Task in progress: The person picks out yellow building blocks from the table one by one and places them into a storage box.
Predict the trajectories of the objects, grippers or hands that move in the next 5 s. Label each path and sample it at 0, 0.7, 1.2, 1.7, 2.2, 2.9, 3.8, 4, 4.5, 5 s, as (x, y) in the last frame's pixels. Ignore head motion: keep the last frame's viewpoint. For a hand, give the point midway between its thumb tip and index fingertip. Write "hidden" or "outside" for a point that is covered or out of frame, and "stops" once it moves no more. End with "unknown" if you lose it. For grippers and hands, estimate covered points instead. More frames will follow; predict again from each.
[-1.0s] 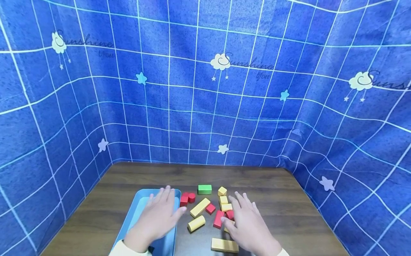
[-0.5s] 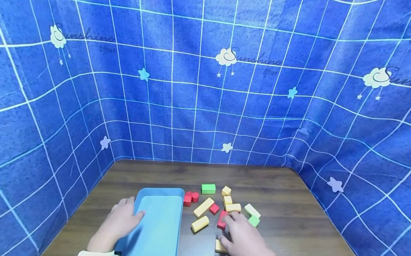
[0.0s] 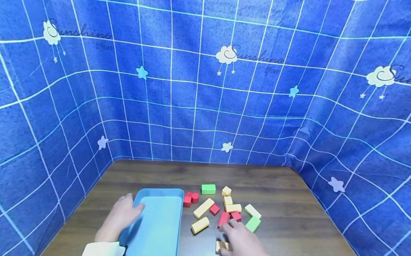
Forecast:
long yellow rectangular block: (225, 247) (225, 248) (225, 248) (217, 241) (208, 236) (192, 232) (176, 236) (174, 237) (169, 236) (167, 236)
left hand: (131, 199) (130, 204) (129, 210) stops
right hand: (214, 241) (214, 251) (215, 251) (210, 243) (201, 238) (185, 232) (165, 238) (164, 238) (159, 238) (157, 239)

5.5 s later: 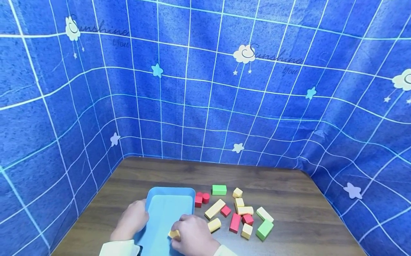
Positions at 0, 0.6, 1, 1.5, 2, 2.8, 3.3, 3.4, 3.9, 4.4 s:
right hand: (168, 236) (167, 233) (166, 235) (166, 234) (176, 226) (195, 216) (196, 215) stops

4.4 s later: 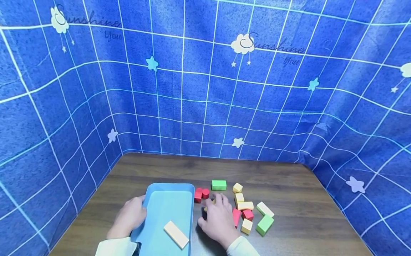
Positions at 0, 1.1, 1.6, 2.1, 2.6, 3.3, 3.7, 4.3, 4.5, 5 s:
long yellow rectangular block: (214, 201) (214, 202) (214, 203) (214, 203) (212, 207) (209, 207) (209, 207) (207, 206) (206, 205) (204, 205)

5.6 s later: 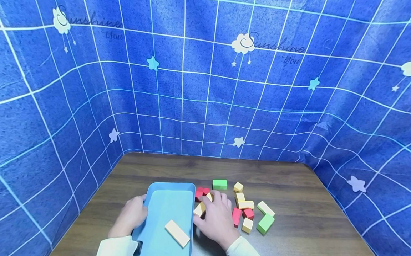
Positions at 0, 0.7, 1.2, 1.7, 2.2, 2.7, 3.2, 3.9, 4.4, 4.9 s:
long yellow rectangular block: (203, 205) (200, 207) (198, 209) (197, 210) (194, 212) (190, 215) (189, 217) (187, 218) (185, 221) (184, 221)
right hand: (194, 207) (189, 210) (188, 212) (186, 213) (183, 216) (180, 219) (178, 222) (177, 223) (173, 228) (173, 227)

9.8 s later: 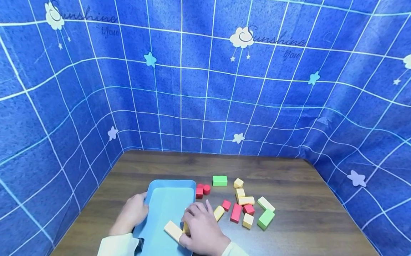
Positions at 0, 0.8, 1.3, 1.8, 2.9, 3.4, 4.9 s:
long yellow rectangular block: (177, 233) (174, 241) stops
right hand: (178, 230) (177, 237) (176, 237) (175, 237) (182, 221) (192, 212) (199, 217)

